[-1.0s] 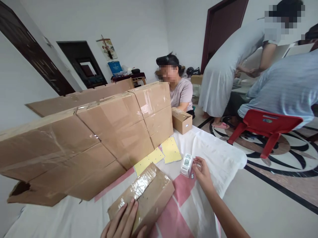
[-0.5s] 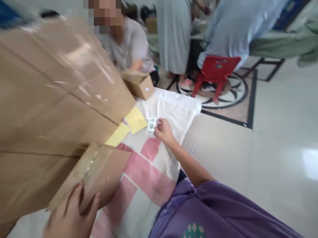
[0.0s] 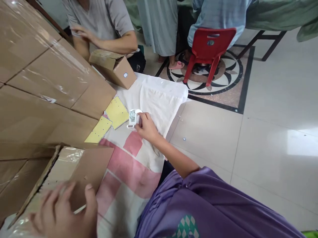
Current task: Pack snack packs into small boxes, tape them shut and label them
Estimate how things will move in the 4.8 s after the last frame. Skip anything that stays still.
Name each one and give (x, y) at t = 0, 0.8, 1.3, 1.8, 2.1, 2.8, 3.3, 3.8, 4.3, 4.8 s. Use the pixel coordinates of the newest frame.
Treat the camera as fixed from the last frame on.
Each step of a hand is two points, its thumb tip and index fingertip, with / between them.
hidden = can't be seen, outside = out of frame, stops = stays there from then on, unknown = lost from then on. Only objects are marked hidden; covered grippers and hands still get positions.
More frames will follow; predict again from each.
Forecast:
small taped cardboard box: (70, 182) (70, 182) (70, 182) (70, 182) (70, 182) (70, 182) (70, 182) (70, 182) (68, 174) (80, 165)
white tape dispenser: (134, 118) (134, 117) (132, 119) (134, 119) (134, 119) (133, 119) (127, 122) (121, 122) stops
right hand: (138, 124)/(137, 114) (138, 122)/(138, 109) (135, 110)/(134, 111) (136, 110)/(135, 110) (136, 110)/(134, 110) (136, 110)/(134, 110) (131, 116)/(131, 116) (101, 155)/(107, 158) (27, 192)/(28, 196) (51, 170)/(57, 166)

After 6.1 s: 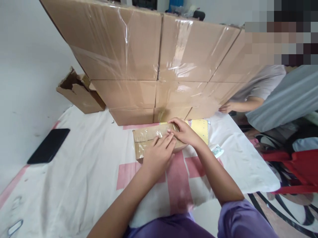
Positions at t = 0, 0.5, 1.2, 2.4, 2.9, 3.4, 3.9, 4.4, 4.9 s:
small taped cardboard box: (158, 139) (156, 140) (155, 143) (146, 143) (145, 145) (138, 153) stops
left hand: (171, 150)/(175, 140) (172, 150)/(176, 143) (166, 153)/(169, 142) (150, 157)/(159, 145) (148, 158)/(156, 148) (160, 171)/(152, 166) (156, 170)/(149, 163) (155, 172)/(144, 165) (158, 179)/(129, 164)
right hand: (168, 130)/(167, 125) (177, 123)/(176, 122) (212, 129)/(206, 126) (176, 147)/(175, 148) (172, 152)/(174, 150) (159, 171)/(161, 151) (159, 168)/(159, 151) (159, 165)/(158, 158) (158, 172)/(159, 156)

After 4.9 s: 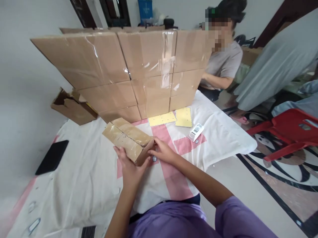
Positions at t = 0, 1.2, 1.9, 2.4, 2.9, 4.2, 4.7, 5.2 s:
small taped cardboard box: (129, 140) hidden (131, 136) (149, 128) (227, 97) (206, 99) stops
small cardboard box with torn flaps: (72, 109) (72, 109) (72, 109) (72, 109) (72, 109) (72, 109) (64, 100) (69, 102)
yellow snack pack: hidden (92, 103) (92, 103) (92, 103) (92, 103) (92, 103) (92, 97) (94, 96)
small blue-edged label: (155, 159) (148, 154) (147, 153) (157, 153) hidden (207, 104) stops
right hand: (149, 152)/(148, 141) (150, 152)/(151, 152) (147, 152)/(151, 137) (160, 149)/(164, 139) (225, 113)/(228, 111) (166, 102)/(168, 104) (82, 108)/(85, 100) (83, 102)/(86, 100)

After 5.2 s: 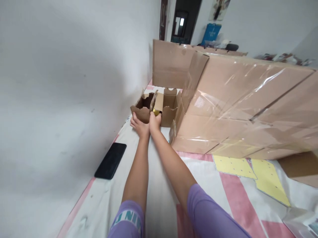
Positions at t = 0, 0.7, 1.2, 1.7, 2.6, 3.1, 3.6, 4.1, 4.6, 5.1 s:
small cardboard box with torn flaps: (144, 108) (128, 103) (163, 190) (244, 198) (264, 207) (261, 203) (271, 210) (289, 215) (263, 201) (253, 196)
yellow snack pack: (158, 105) (144, 113) (205, 217) outside (290, 200) (244, 196) (247, 197) (300, 220) stops
left hand: (149, 117)/(133, 112) (134, 125)/(105, 109) outside/(146, 211) (227, 218)/(210, 183) (232, 206)/(230, 176) (234, 206)/(223, 176) (238, 212)/(229, 181) (245, 237)/(228, 185) (241, 228)/(247, 200) (253, 235)/(243, 216)
right hand: (153, 112)/(154, 110) (142, 126)/(144, 116) outside outside outside (262, 210)/(245, 192) (254, 205)/(235, 181) outside/(304, 197) (290, 203)/(263, 186) (285, 204)/(265, 195)

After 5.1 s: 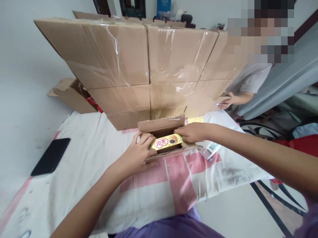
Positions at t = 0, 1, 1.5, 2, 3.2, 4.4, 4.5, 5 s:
left hand: (158, 162)/(156, 155) (149, 165)/(154, 156) (151, 162)/(157, 152) (137, 148)/(139, 130) (157, 154)/(158, 138) (212, 148)/(209, 150) (214, 146)/(209, 149) (213, 149)/(204, 150)
right hand: (184, 138)/(178, 138) (185, 147)/(176, 142) (187, 146)/(177, 138) (196, 142)/(186, 130) (208, 139)/(210, 132) (218, 145)/(220, 137) stops

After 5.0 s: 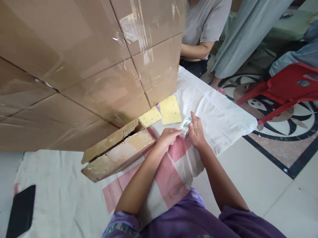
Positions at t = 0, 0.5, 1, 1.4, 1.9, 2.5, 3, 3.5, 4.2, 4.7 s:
small cardboard box with torn flaps: (118, 151) (118, 151) (118, 151) (118, 151) (118, 151) (118, 151) (114, 153) (121, 147) (122, 146) (123, 144)
left hand: (185, 131)/(177, 135) (180, 138)/(174, 144) (180, 140)/(175, 146) (181, 146)/(175, 150) (168, 171)/(162, 175) (143, 181)/(142, 184) (118, 166)/(112, 148) (117, 163)/(119, 148) (123, 161)/(122, 147) (127, 156)/(127, 141)
right hand: (190, 123)/(191, 111) (190, 122)/(189, 112) (188, 122)/(187, 114) (189, 123)/(190, 112) (165, 165)/(162, 161) (149, 181)/(139, 185) (106, 155)/(81, 147) (112, 141)/(96, 138) (114, 139)/(97, 132) (115, 136)/(124, 125)

